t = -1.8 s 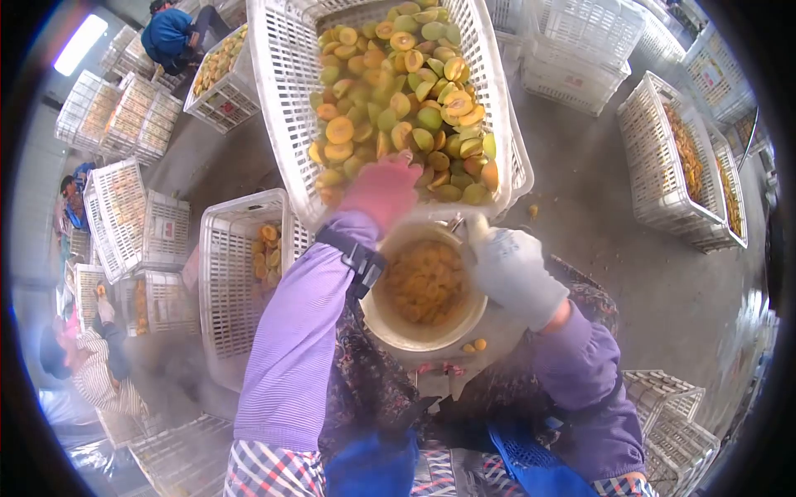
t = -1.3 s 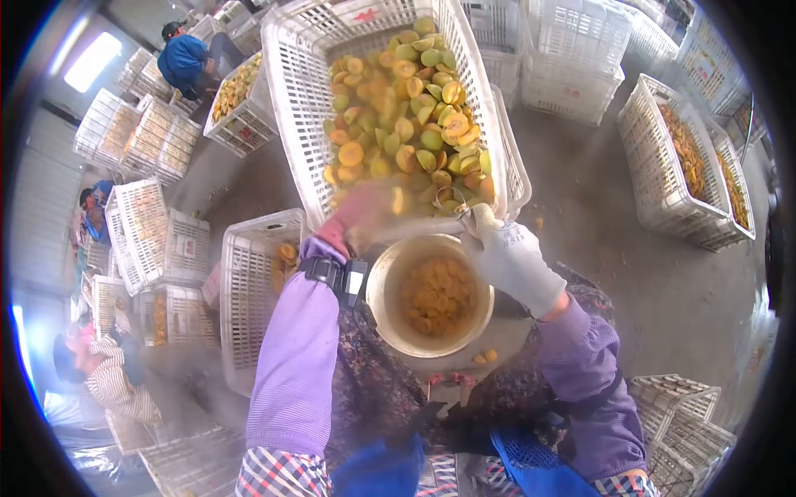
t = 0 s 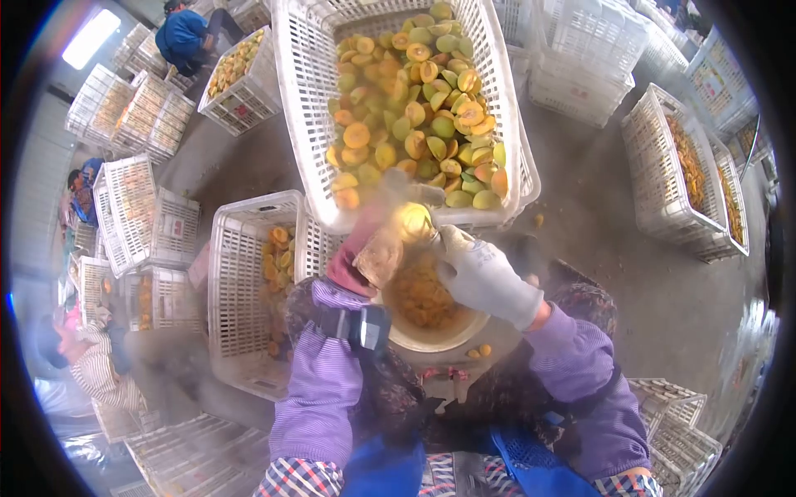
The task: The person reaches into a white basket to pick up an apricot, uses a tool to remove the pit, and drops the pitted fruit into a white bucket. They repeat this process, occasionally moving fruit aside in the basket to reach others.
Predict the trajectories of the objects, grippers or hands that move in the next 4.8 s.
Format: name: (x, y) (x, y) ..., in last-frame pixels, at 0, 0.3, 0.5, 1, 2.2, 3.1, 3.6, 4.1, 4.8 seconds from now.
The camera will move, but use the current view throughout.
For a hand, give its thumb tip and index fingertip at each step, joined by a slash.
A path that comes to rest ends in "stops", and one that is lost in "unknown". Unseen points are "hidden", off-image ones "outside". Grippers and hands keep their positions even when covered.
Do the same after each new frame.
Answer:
metal pitting tool: (434, 236) (420, 245) (423, 248) (423, 248) (446, 270) (418, 222) (415, 248) (408, 260) (439, 285)
orange apricot half: hidden hidden hidden hidden hidden (395, 214) (395, 226) (407, 237) hidden
left hand: (386, 208)/(405, 207) (382, 192)/(407, 201) (397, 208)/(409, 204) (376, 190)/(402, 203) (391, 179)/(370, 168) (424, 228)/(419, 204) (379, 208)/(398, 207) (383, 211)/(402, 214) (318, 219)/(297, 193)
right hand: (441, 264)/(440, 235) (418, 272)/(424, 252) (427, 278)/(433, 260) (423, 280)/(425, 276) (469, 284)/(471, 272) (437, 260)/(432, 221) (414, 275)/(420, 273) (414, 285)/(422, 298) (457, 303)/(456, 291)

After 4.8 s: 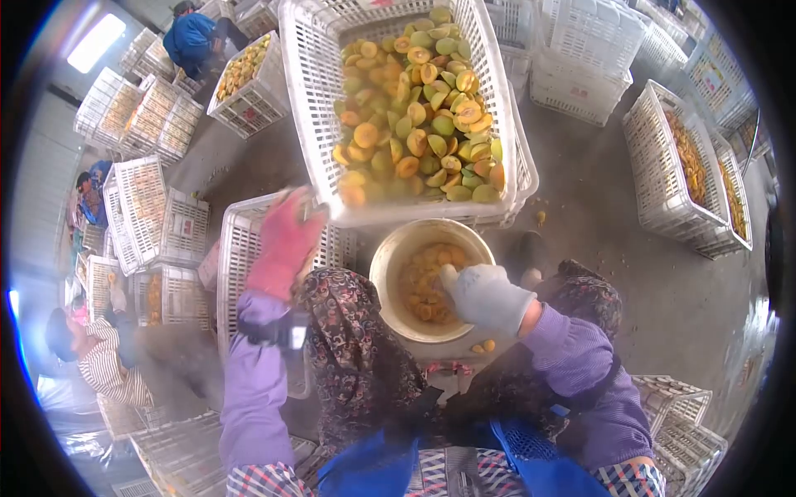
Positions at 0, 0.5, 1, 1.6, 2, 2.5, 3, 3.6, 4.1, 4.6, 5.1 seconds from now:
metal pitting tool: (439, 273) (470, 204) (434, 215) (428, 235) (420, 246) (442, 264) (433, 214) (441, 222) (437, 217) (439, 220) (432, 227)
yellow apricot half: hidden hidden hidden hidden hidden hidden (383, 176) (425, 208) (415, 212) (423, 200) (419, 205)
left hand: (324, 210)/(305, 187) (411, 174)/(407, 158) (412, 229)/(410, 205) (383, 185)/(404, 196) (396, 185)/(407, 188) (367, 187)/(360, 174) (394, 185)/(398, 185) (415, 189)/(425, 182) (393, 222)/(394, 208) (415, 195)/(423, 180) (415, 227)/(406, 196)
right hand: (456, 290)/(455, 279) (477, 226)/(484, 206) (441, 244)/(444, 218) (430, 257)/(433, 243) (423, 274)/(430, 279) (460, 279)/(462, 271) (440, 237)/(447, 219) (445, 251)/(449, 234) (450, 248)/(448, 222) (440, 247)/(442, 227) (433, 251)/(430, 233)

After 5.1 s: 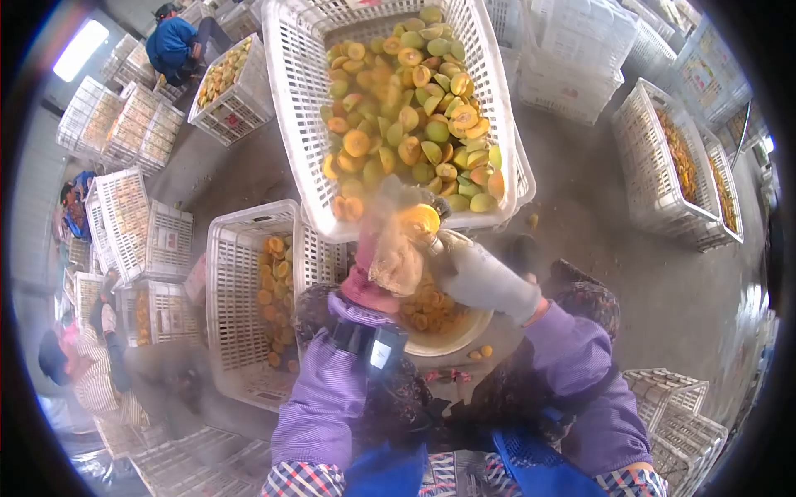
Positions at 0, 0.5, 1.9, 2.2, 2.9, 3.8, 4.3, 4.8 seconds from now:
metal pitting tool: (434, 244) (428, 259) (423, 256) (458, 259) (444, 244) (461, 230) hidden hidden
yellow apricot half: (420, 221) (417, 238) (386, 222) (309, 226) hidden hidden hidden hidden
orange apricot half: hidden hidden hidden hidden hidden (403, 247) (383, 223) (376, 222)
left hand: (417, 245)/(406, 212) (399, 195)/(423, 217) (366, 200)/(378, 200) (285, 214)/(295, 200) (346, 211)/(348, 203) (390, 240)/(401, 216) (367, 217)/(372, 201) (364, 226)/(371, 199)
right hand: (437, 269)/(433, 250) (433, 292)/(439, 299) (436, 284)/(428, 261) (466, 274)/(472, 258) (457, 260)/(457, 238) (463, 246)/(466, 224) (436, 214)/(434, 198) (418, 234)/(415, 225)

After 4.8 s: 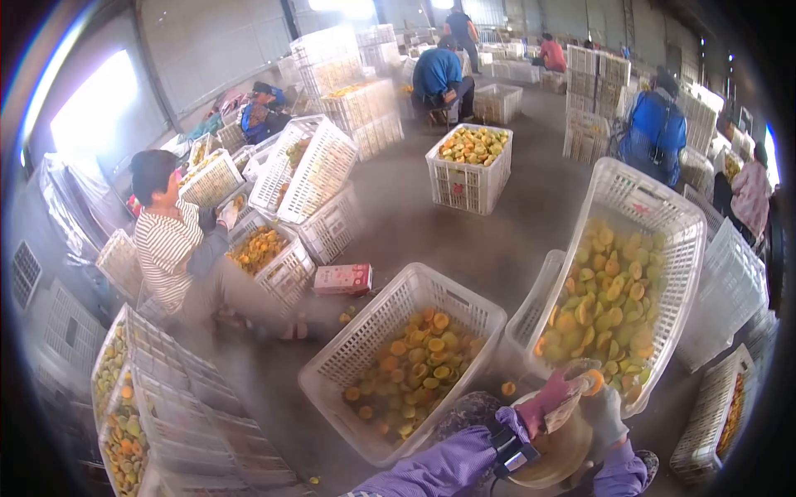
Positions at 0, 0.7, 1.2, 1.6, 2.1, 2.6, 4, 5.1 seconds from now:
metal pitting tool: hidden hidden (596, 476) (590, 482) (581, 490) outside (554, 470) (569, 444)
orange apricot half: (592, 381) (516, 458) (531, 449) (541, 461) (532, 466) (551, 452) (564, 459) hidden
left hand: (589, 380)/(595, 365) (509, 453)/(531, 449) (512, 430)/(537, 437) (536, 459)/(553, 451) (534, 465)/(549, 444) (554, 467)/(561, 452) (573, 427)/(574, 448) (582, 365)/(574, 359)
right hand: (582, 398)/(584, 392) (601, 481)/(606, 477) (589, 483)/(598, 477) (578, 478)/(586, 467) (579, 471)/(587, 455) outside/(572, 491) (547, 489)/(548, 490) (573, 458)/(581, 455)

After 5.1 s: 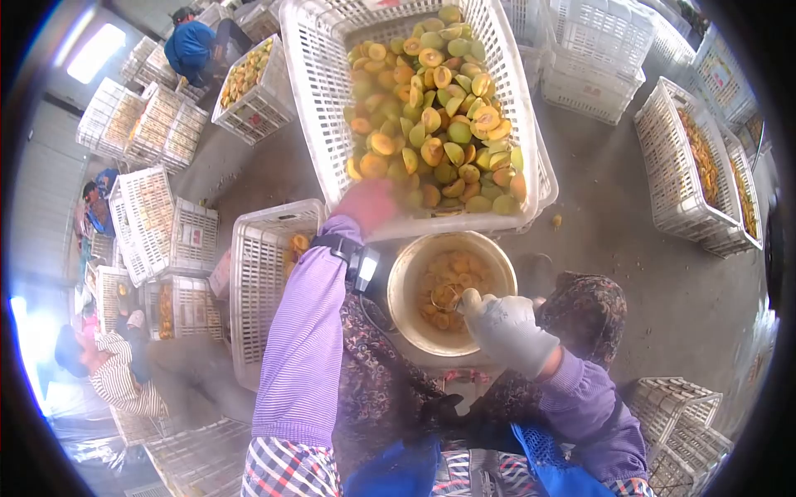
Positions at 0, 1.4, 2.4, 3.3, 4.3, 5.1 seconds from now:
metal pitting tool: (450, 302) (458, 311) (468, 270) (406, 271) (452, 307) (449, 281)
orange apricot half: hidden hidden (423, 199) (390, 257) hidden hidden
orange apricot half: hidden hidden hidden (371, 204) (371, 204) (393, 200)
left hand: (404, 203)/(397, 200) (362, 215)/(354, 179) (412, 190)/(414, 176) (376, 258)/(384, 241) (292, 256)/(284, 238) (392, 192)/(392, 180)
right hand: (471, 315)/(478, 307) (478, 335)/(483, 317) (471, 295)/(481, 273) (414, 310)/(416, 272) (465, 323)/(469, 314) (454, 303)/(463, 288)

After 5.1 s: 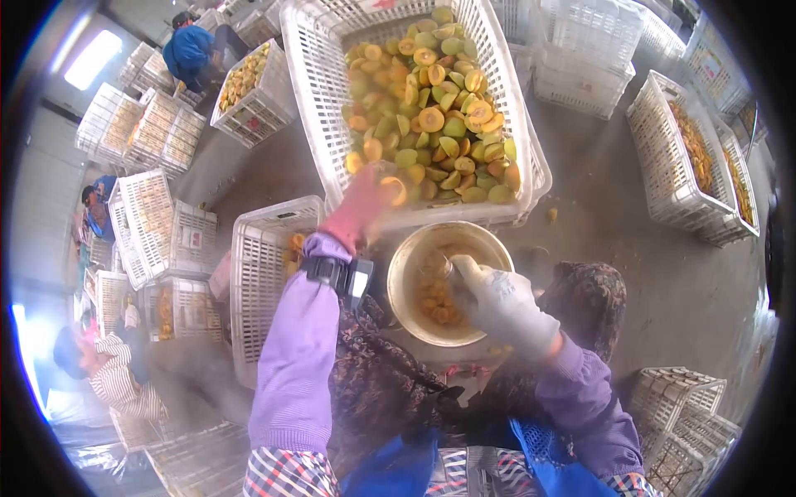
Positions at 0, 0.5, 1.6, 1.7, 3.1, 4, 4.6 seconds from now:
metal pitting tool: (448, 263) (441, 244) (442, 284) (443, 290) (451, 286) (454, 290) (467, 288)
orange apricot half: (392, 191) (416, 249) (429, 264) (431, 269) (440, 272) (441, 264) hidden
left hand: (390, 183)/(390, 173) (400, 292)/(404, 268) (427, 263)/(423, 245) (427, 259)/(427, 245) (416, 223)/(443, 248) (436, 230)/(456, 247) (289, 248)/(284, 234)
right hand: (454, 284)/(462, 271) (450, 292)/(452, 259) (448, 309)/(447, 299) (448, 312)/(449, 302) (446, 314)/(453, 319) (454, 320)/(457, 321) (473, 308)/(482, 297)

